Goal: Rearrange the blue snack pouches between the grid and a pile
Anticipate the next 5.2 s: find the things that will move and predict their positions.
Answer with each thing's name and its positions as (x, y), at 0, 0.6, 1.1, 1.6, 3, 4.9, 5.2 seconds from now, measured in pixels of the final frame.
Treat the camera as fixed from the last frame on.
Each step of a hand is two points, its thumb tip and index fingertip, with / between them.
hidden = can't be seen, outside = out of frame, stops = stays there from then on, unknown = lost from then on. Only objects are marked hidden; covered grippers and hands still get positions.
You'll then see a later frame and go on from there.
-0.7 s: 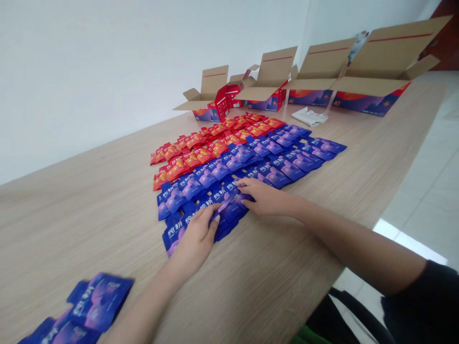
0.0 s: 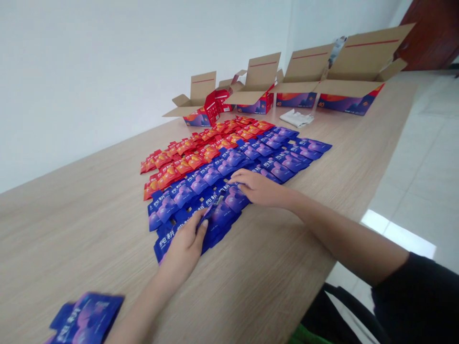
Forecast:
blue snack pouch: (212, 207) (234, 190) (233, 190) (232, 190) (234, 191) (248, 175) (251, 175)
left hand: (206, 219)/(210, 210) (229, 199)/(233, 194) (228, 199)/(232, 195) (227, 200)/(231, 195) (228, 200)/(232, 196) (245, 184)/(245, 178) (248, 182)/(249, 177)
right hand: (240, 186)/(228, 186) (249, 187)/(242, 181) (247, 190)/(240, 186) (263, 198)/(247, 191) (257, 198)/(243, 196) (269, 192)/(254, 183) (270, 191)/(254, 185)

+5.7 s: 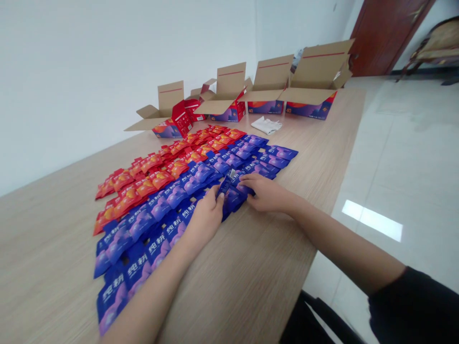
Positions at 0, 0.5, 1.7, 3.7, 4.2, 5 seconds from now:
blue snack pouch: (228, 183) (229, 184) (244, 176) (256, 167) stops
left hand: (223, 193)/(226, 186) (225, 194)/(226, 187) (236, 186)/(238, 180) (252, 176)/(253, 171) stops
right hand: (250, 197)/(239, 188) (251, 195)/(236, 184) (265, 187)/(253, 173) (284, 168)/(270, 161) (277, 167)/(264, 163) (278, 165)/(265, 161)

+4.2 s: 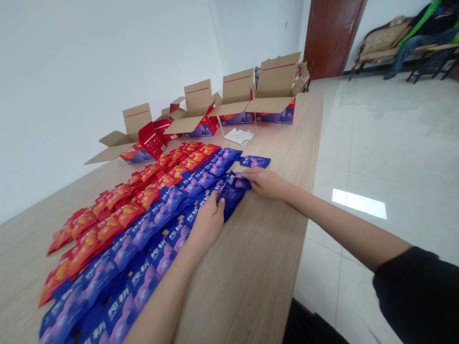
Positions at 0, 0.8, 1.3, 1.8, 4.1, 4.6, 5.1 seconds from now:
blue snack pouch: (255, 161) (255, 161) (255, 161) (247, 166) (244, 167) (250, 169) (254, 172)
left hand: (222, 198)/(225, 191) (222, 198)/(225, 191) (222, 198)/(225, 192) (215, 195)/(217, 187) unknown
right hand: (250, 182)/(238, 179) (251, 179)/(238, 177) (251, 192)/(237, 187) (253, 169)/(245, 167) (257, 175)/(243, 168) (263, 168)/(252, 166) (235, 217)/(227, 228)

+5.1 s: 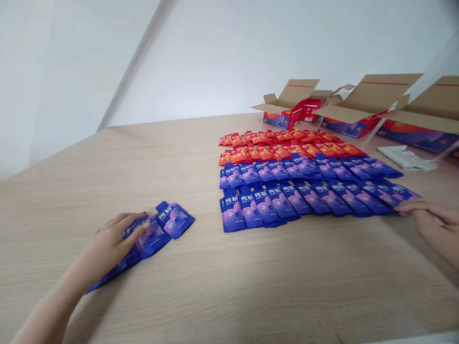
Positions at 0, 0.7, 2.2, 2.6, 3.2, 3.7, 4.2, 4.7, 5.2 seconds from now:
blue snack pouch: (176, 219) (173, 220) (447, 183) (341, 232) (227, 271) (231, 274) stops
left hand: (148, 225)/(149, 217) (151, 245)/(161, 225) unknown
right hand: (414, 213)/(392, 214) (174, 239)/(173, 223) outside (385, 238)/(359, 226) (242, 295)/(232, 287) (250, 216)/(238, 210) (241, 220)/(234, 208) (243, 219)/(234, 207) (251, 214)/(245, 199)

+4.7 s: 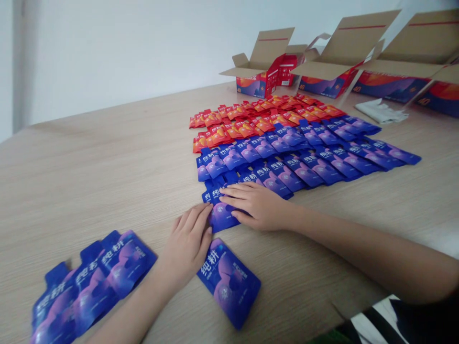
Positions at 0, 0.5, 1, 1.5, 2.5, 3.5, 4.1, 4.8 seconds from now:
left hand: (210, 228)/(214, 208) (214, 226)/(222, 202) (229, 224)/(233, 202) (228, 224)/(234, 202) (249, 215)/(253, 195) (246, 214)/(254, 195) (250, 219)/(262, 198) (251, 201)/(259, 184)
right hand: (232, 214)/(220, 202) (241, 207)/(230, 190) (241, 207)/(233, 189) (242, 205)/(234, 189) (268, 195)/(255, 184) (269, 195)/(256, 183) (268, 192)/(263, 177) (294, 162)/(279, 159)

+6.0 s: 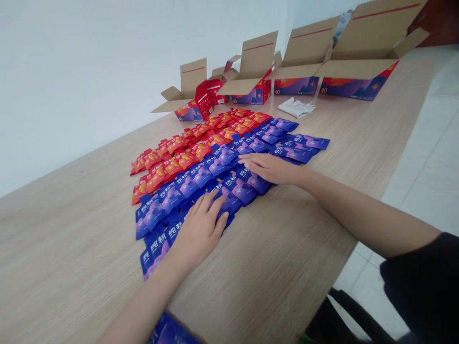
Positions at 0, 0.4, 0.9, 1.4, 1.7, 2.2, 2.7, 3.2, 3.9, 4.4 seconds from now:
blue snack pouch: (313, 141) (313, 141) (313, 141) (313, 141) (313, 141) (313, 141) (313, 141) (313, 141) (306, 133) (303, 131)
left hand: (227, 213)/(228, 198) (248, 205)/(250, 188) (251, 203)/(251, 185) (257, 197)/(256, 181) (261, 189)/(257, 178) (268, 178)/(265, 163) (272, 174)/(271, 163) (290, 169)/(291, 155) (298, 159)/(297, 150) (298, 160)/(296, 150)
right hand: (245, 166)/(235, 165) (257, 168)/(249, 162) (254, 172)/(247, 164) (262, 169)/(255, 160) (264, 165)/(256, 158) (272, 147)/(262, 148) (279, 155)/(271, 149) (307, 128)/(298, 123) (311, 141)/(306, 137) (316, 141)/(307, 136)

